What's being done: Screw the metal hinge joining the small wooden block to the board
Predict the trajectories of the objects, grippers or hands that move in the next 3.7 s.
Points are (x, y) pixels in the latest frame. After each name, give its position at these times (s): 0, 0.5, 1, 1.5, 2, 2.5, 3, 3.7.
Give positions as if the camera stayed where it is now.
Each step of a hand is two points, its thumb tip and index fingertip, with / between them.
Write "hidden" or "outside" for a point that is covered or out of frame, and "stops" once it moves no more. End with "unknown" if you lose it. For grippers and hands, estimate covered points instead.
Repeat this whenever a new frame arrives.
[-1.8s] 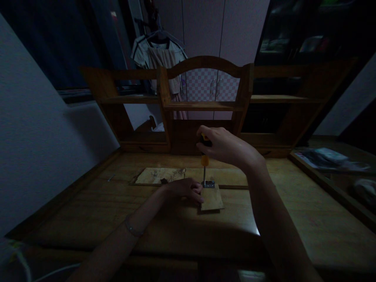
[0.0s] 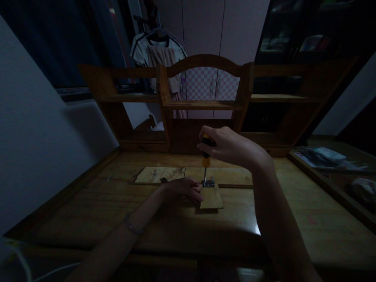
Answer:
yellow and black screwdriver: (206, 159) (206, 161) (211, 167) (212, 164) (218, 167) (216, 160) (215, 159) (213, 160)
right hand: (202, 147)/(203, 143) (203, 149)/(203, 145) (211, 171)/(208, 164) (210, 166)/(217, 164) (215, 164)/(225, 160) (214, 154)/(227, 153) (213, 154)/(223, 154) (209, 151)/(221, 151)

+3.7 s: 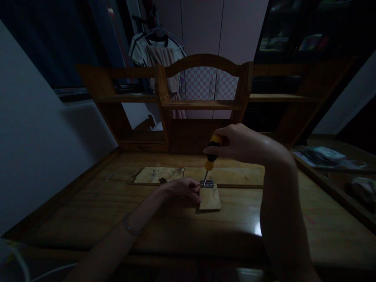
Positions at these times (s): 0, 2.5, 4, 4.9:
yellow and black screwdriver: (210, 161) (250, 153) (245, 153) (238, 161)
right hand: (207, 151)/(218, 151) (250, 148)/(262, 150) (244, 145)/(255, 142) (238, 153)/(244, 150)

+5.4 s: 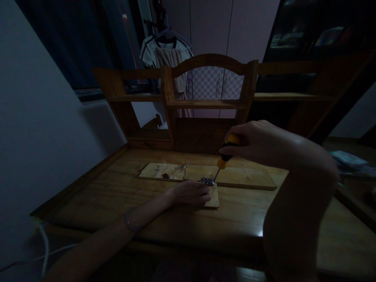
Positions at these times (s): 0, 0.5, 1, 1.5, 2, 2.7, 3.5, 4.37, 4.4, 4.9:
yellow and black screwdriver: (223, 159) (222, 159) (221, 160) (222, 161) (227, 164) (217, 155) stops
right hand: (223, 151)/(231, 149) (221, 150)/(231, 149) (217, 151)/(228, 150) (224, 154)/(227, 150) (232, 164)/(228, 155) (209, 140)/(214, 140) (209, 139)/(210, 139) (209, 141)/(212, 138) stops

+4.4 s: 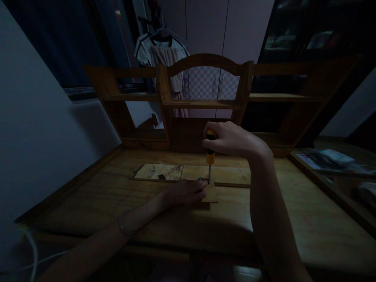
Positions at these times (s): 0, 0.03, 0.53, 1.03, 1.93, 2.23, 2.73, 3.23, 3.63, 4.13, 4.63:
left hand: (199, 196)/(203, 194) (198, 196)/(203, 194) (200, 194)/(203, 193) (201, 192)/(205, 191) (201, 191)/(209, 188) (200, 190)/(210, 186) (200, 190)/(209, 185) stops
right hand: (205, 142)/(208, 139) (205, 142)/(208, 139) (204, 141)/(209, 141) (205, 142)/(210, 142) stops

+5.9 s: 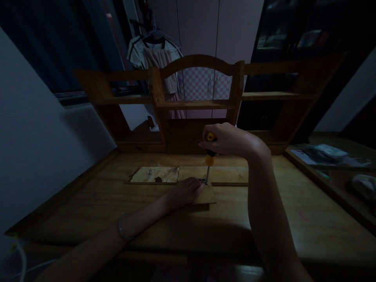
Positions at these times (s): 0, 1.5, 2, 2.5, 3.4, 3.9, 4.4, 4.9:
right hand: (201, 144)/(206, 142) (200, 145)/(206, 143) (204, 147)/(205, 140) (207, 147)/(204, 136) (202, 151)/(203, 140) (202, 153)/(198, 138) (203, 148)/(204, 141) (204, 148)/(201, 140)

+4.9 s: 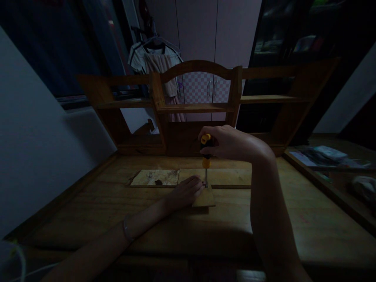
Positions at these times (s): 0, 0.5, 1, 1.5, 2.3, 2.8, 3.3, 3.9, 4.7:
yellow and black screwdriver: (206, 159) (211, 139) (223, 133) (223, 134) (219, 136) (219, 136) (220, 136) (218, 137) (218, 138)
left hand: (200, 191)/(205, 187) (199, 190)/(206, 185) (192, 192)/(202, 174) (190, 196)/(197, 180) (195, 185)/(197, 186) (191, 186)/(196, 184) (193, 188)/(198, 188) (195, 189)/(197, 190) (196, 189)/(200, 188)
right hand: (203, 151)/(201, 143) (215, 131)/(211, 117) (225, 125)/(222, 109) (223, 124)/(221, 109) (218, 125)/(217, 111) (219, 125)/(216, 110) (220, 125)/(217, 111) (217, 126)/(214, 111) (216, 128)/(214, 114)

